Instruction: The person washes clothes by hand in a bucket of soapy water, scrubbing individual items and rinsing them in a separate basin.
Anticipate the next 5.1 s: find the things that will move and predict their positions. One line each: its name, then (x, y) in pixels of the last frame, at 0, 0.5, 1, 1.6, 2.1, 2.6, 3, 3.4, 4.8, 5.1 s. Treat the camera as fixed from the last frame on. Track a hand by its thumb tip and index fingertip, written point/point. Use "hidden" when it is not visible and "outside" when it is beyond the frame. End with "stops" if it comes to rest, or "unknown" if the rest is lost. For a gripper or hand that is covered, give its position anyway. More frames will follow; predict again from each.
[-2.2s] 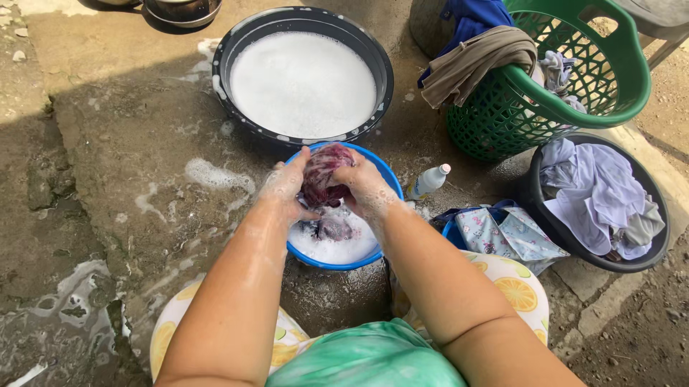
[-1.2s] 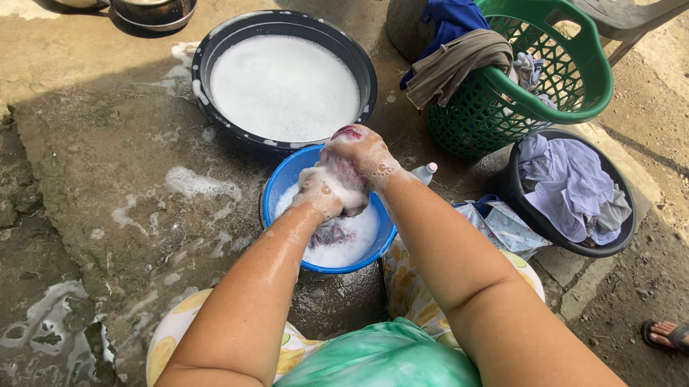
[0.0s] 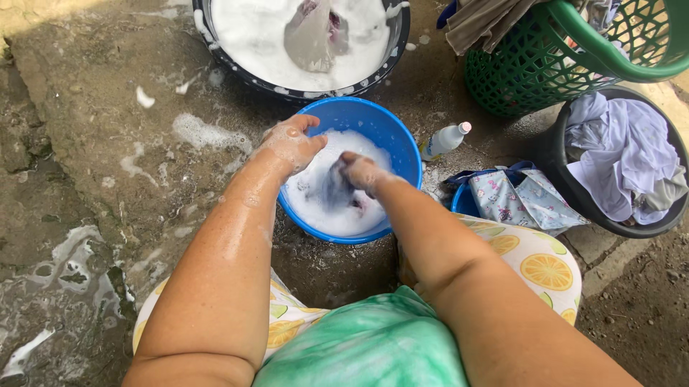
grey and red patterned garment: (340, 188) (383, 64) (361, 179) (324, 151) (345, 171) (354, 160) (365, 165) (333, 118) (355, 144) (361, 148)
left hand: (327, 144)/(313, 122) (340, 168)/(328, 130) (348, 156)/(345, 149) (330, 112)/(329, 119) (336, 112)/(341, 126) (304, 97)/(314, 117) (363, 149)/(360, 134) (370, 170)/(350, 162) (292, 71)/(314, 88) (293, 71)/(339, 96)

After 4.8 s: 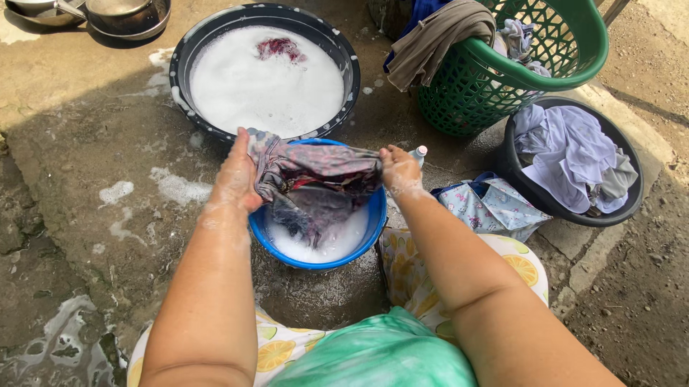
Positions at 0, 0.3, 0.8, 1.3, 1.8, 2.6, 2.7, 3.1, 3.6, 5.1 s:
grey and red patterned garment: (314, 183) (318, 186) (319, 188) (319, 196) (330, 176) (327, 189) (329, 189) (313, 145) (298, 31) (280, 101)
left hand: (245, 133)/(271, 143) (245, 133)/(292, 146) (262, 127)/(322, 148) (285, 150)/(304, 169) (307, 166)/(318, 163) (341, 185)/(330, 168) (340, 188)/(332, 175) (283, 164)/(273, 172) (309, 240)/(299, 229) (318, 217)/(308, 198)
right hand: (380, 152)/(385, 155) (370, 151)/(376, 139) (314, 231)/(319, 205) (334, 179)/(328, 173) (352, 157)/(339, 152) (307, 173)/(302, 181) (308, 180)/(305, 187) (337, 100)/(325, 102) (311, 47)/(318, 40) (337, 155)/(345, 139)

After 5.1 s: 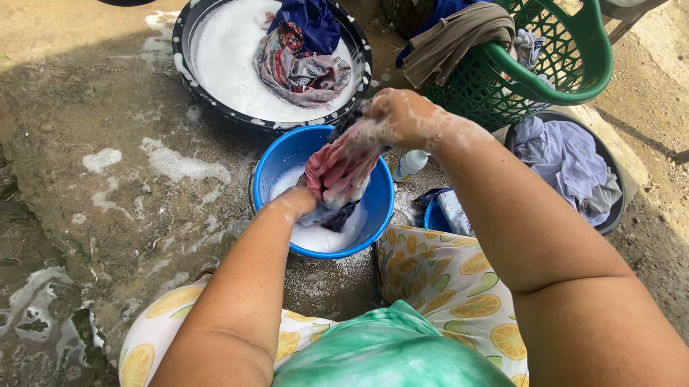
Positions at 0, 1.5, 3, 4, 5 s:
pink cloth: (339, 172) (327, 188) (349, 173) (311, 174) (326, 181)
left hand: (320, 202)/(310, 181) (308, 139)/(324, 158) (310, 195)/(302, 205) (315, 146)/(328, 151) (351, 177)/(346, 182)
right hand: (361, 139)/(368, 124) (336, 202)/(343, 195) (396, 129)/(391, 132) (306, 176)/(303, 166) (344, 124)/(345, 112)

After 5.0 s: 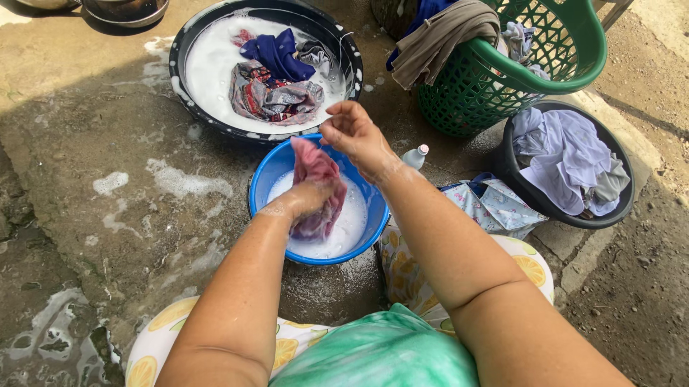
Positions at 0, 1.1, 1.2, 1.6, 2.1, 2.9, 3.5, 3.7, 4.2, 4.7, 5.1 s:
pink cloth: (318, 188) (316, 189) (312, 184) (308, 179) (309, 177) (323, 191) (282, 187) (321, 209) (314, 225) (316, 199) (315, 192)
left hand: (341, 183)/(338, 188) (289, 147)/(315, 157) (288, 142)/(318, 155) (282, 138)/(310, 140) (309, 160)/(322, 164) (297, 159)/(313, 171) (310, 161)/(313, 175) (310, 170)/(319, 179) (303, 173)/(319, 179) (284, 159)/(300, 168) (276, 151)/(299, 157)
right hand: (326, 133)/(328, 121) (328, 181)/(335, 169) (332, 207)/(339, 181) (303, 202)/(308, 214) (299, 173)/(303, 183) (343, 141)/(331, 151) (290, 178)/(303, 187) (298, 160)/(310, 171) (295, 178)/(307, 186) (337, 148)/(338, 163) (336, 149)/(332, 162)

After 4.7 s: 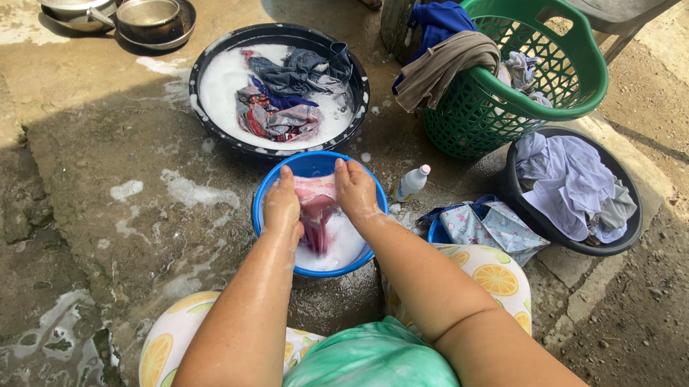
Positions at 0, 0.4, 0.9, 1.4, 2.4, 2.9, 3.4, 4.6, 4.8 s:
pink cloth: (315, 209) (315, 202) (308, 196) (273, 200) (317, 217) (298, 202) (308, 236) (308, 196) (323, 219)
left hand: (287, 170)/(301, 180) (279, 162)/(301, 168) (270, 151)/(309, 153) (274, 166)/(291, 171) (307, 179)/(319, 189) (282, 172)/(288, 180) (291, 170)/(311, 174) (304, 174)/(322, 171) (312, 176)/(332, 174)
right hand: (337, 161)/(338, 176) (336, 162)/(332, 175) (349, 170)/(320, 189) (272, 209)/(280, 212) (320, 188)/(324, 194) (294, 218)/(296, 204) (281, 186)/(300, 199) (287, 190)/(301, 195) (311, 158)/(318, 174)

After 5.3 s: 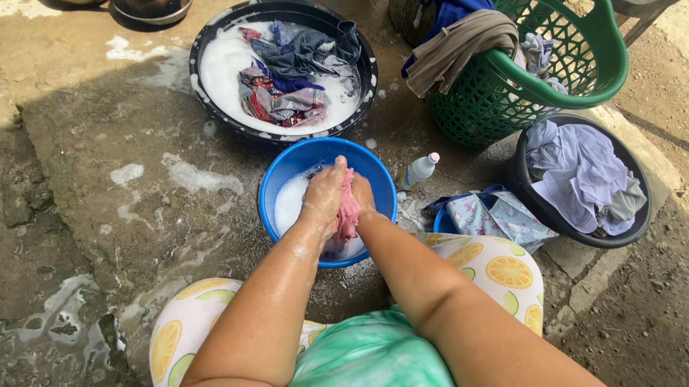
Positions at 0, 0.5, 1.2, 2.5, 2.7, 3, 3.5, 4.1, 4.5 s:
pink cloth: (347, 206) (332, 187) (329, 178) (276, 78) stops
black patterned garment: hidden hidden hidden (320, 220) (304, 220) (323, 179) (353, 138) (307, 187) (322, 173)
left hand: (339, 162)/(351, 167) (325, 149)/(320, 135) (306, 151)/(314, 151) (265, 175)/(264, 173) (277, 175)/(274, 170) (291, 164)/(291, 163) (323, 172)/(320, 158) (310, 160)/(311, 141) (292, 159)/(280, 138)
right hand: (336, 172)/(340, 184) (325, 211)/(323, 201) (310, 172)/(325, 150) (315, 248)/(316, 247) (304, 225)/(306, 220) (328, 107)/(331, 107) (370, 14)/(366, 6) (310, 217)/(312, 214) (370, 69)/(367, 71)

